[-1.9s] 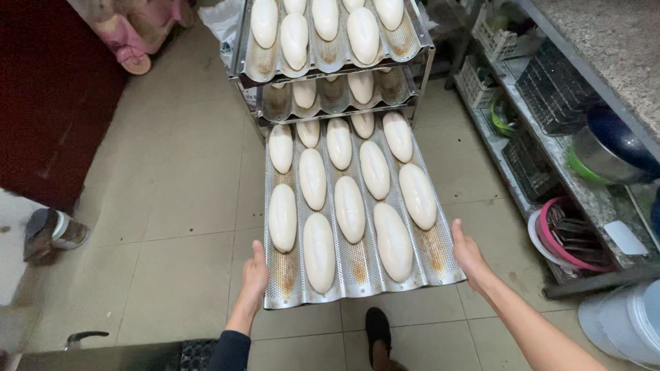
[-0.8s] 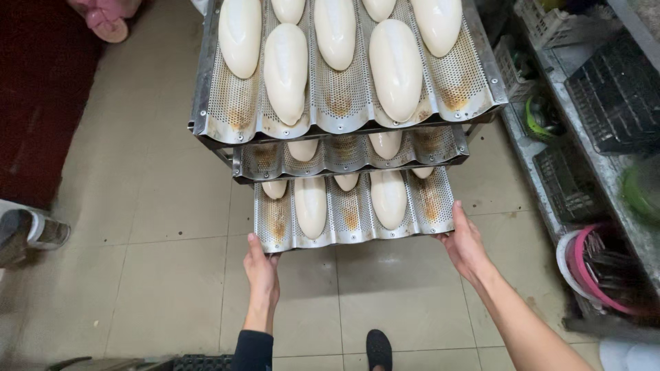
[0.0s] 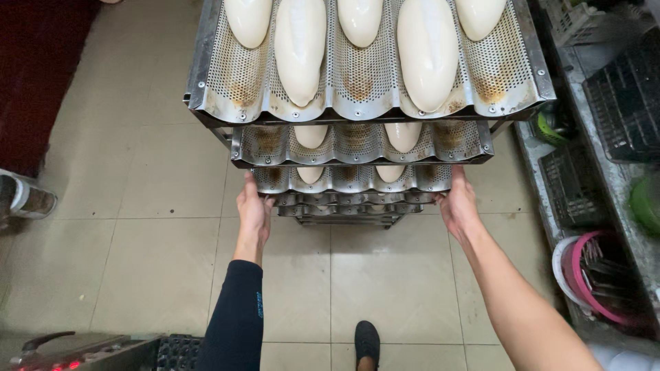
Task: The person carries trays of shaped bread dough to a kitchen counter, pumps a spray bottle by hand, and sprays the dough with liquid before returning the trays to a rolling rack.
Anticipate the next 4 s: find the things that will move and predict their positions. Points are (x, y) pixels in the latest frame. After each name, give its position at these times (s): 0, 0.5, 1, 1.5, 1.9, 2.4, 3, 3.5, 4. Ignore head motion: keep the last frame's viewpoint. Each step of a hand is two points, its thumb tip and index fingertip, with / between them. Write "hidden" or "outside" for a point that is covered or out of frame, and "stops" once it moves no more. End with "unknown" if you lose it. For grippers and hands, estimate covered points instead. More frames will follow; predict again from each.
perforated metal tray of dough loaves: (353, 178) (351, 159) (351, 159) (351, 159) (351, 159) (351, 159) hidden hidden hidden
perforated metal tray of dough loaves: (351, 199) (350, 193) (346, 188) (351, 239) (354, 309) outside hidden hidden hidden
left hand: (246, 175)/(265, 173) (246, 180)/(250, 181) (253, 191)/(255, 197) (247, 262)/(261, 265) (223, 324)/(243, 334) outside outside outside unknown
right hand: (458, 163)/(440, 165) (463, 187)/(454, 186) (447, 183)/(442, 194) (464, 255)/(456, 262) (482, 340)/(462, 333) outside unknown

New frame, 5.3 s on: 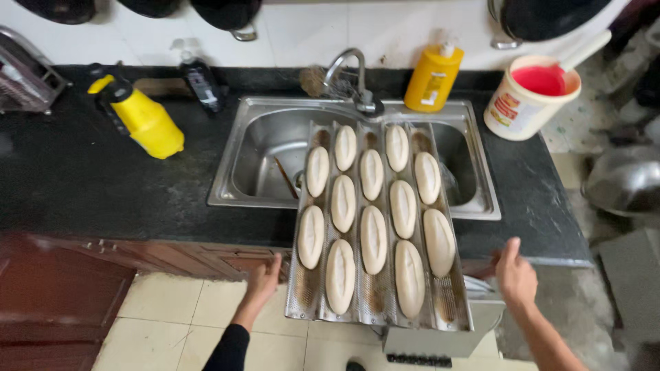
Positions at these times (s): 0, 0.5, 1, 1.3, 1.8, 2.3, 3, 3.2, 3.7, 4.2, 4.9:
yellow pump spray bottle: (145, 121) (145, 121) (139, 117) (134, 128) (177, 135) (430, 195) (428, 207) (491, 248) (404, 290) (405, 343) outside
left hand: (280, 255)/(277, 279) (114, 212)/(119, 210) (37, 202)/(52, 218) (64, 200)/(74, 210) (166, 135)/(175, 146) (262, 148)/(268, 153) (248, 185)/(254, 190) (250, 198)/(255, 202) (247, 218)/(256, 221) (243, 236)/(256, 247) (244, 254)/(254, 263)
right hand: (509, 240)/(490, 256) (241, 136)/(252, 132) (117, 103)/(137, 112) (124, 97)/(135, 114) (210, 63)/(192, 106) (424, 78)/(423, 130) (456, 102)/(441, 142) (490, 130)/(475, 169) (450, 186)/(429, 228) (450, 253)/(426, 294) (391, 300)/(370, 337)

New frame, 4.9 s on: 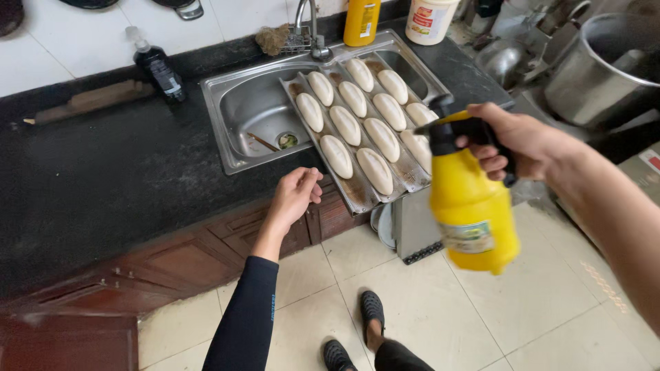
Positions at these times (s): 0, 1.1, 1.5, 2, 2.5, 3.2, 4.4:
perforated metal tray of dough loaves: (375, 130) (375, 130) (375, 130) (375, 130) (375, 130) (375, 130) (386, 157)
yellow pump spray bottle: (469, 199) (381, 68) (226, 99) (135, 117) (124, 121) stops
left hand: (315, 171)/(321, 180) (248, 125)/(256, 136) (143, 150)/(158, 157) (88, 174)/(104, 179) (77, 112)/(80, 112) (318, 139)/(308, 133) (322, 198)/(320, 216)
right hand: (470, 108)/(464, 144) outside/(366, 17) (191, 39)/(200, 55) (105, 98)/(112, 98) (104, 95)/(120, 92) (415, 45)/(388, 64) (479, 164)/(472, 192)

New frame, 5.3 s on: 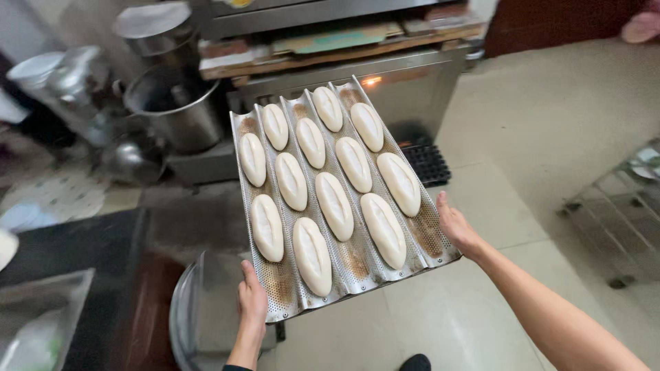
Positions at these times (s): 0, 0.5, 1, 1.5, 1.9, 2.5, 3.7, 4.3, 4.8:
perforated metal tray of dough loaves: (330, 193) (530, 162) (630, 180) (657, 182) outside outside outside outside outside
left hand: (245, 264)/(265, 280) (412, 172)/(417, 194) (504, 157)/(486, 185) (553, 145)/(528, 168) (571, 154)/(551, 177) (633, 159)/(632, 172) outside outside/(653, 182) (634, 167)/(618, 178)
right hand: (440, 195)/(429, 221) outside/(616, 263) outside outside/(646, 336) outside/(659, 337) outside outside outside outside

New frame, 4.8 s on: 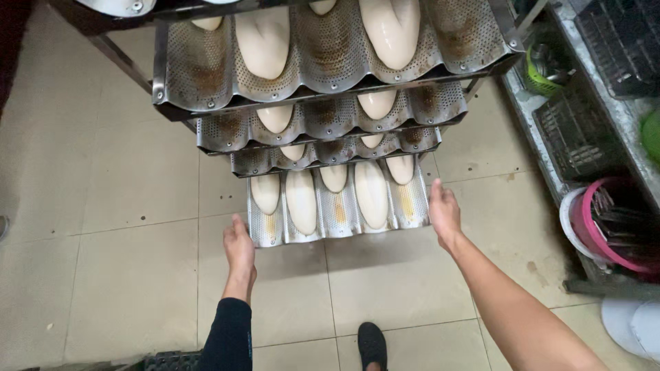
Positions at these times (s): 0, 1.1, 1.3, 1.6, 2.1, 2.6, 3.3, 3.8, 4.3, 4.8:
perforated metal tray of dough loaves: (336, 194) outside outside outside hidden hidden hidden hidden hidden hidden
left hand: (235, 217)/(246, 225) outside outside outside outside unknown
right hand: (437, 181)/(432, 196) outside outside outside unknown

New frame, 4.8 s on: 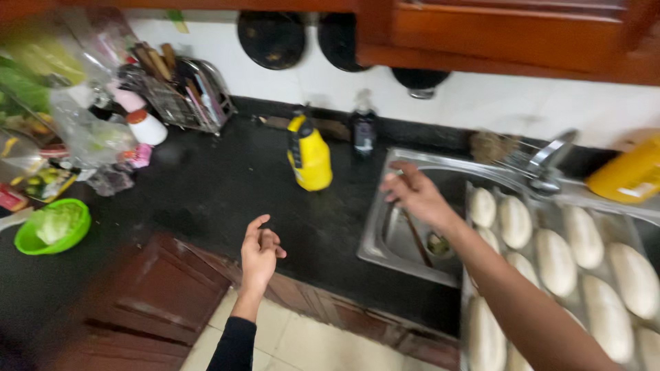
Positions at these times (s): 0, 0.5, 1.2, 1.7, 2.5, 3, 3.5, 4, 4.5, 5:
yellow pump spray bottle: (309, 157) (302, 154) (364, 189) outside outside outside outside outside outside outside
left hand: (267, 230)/(270, 219) (204, 231)/(210, 226) (310, 193)/(317, 191) (451, 205)/(456, 208) (465, 256)/(464, 256) (477, 290)/(476, 289) (465, 312)/(467, 314) (469, 342)/(472, 340) (468, 362)/(472, 365) (446, 324)/(451, 322)
right hand: (392, 177)/(391, 167) (278, 136)/(285, 146) (428, 122)/(392, 150) outside outside outside outside outside outside outside

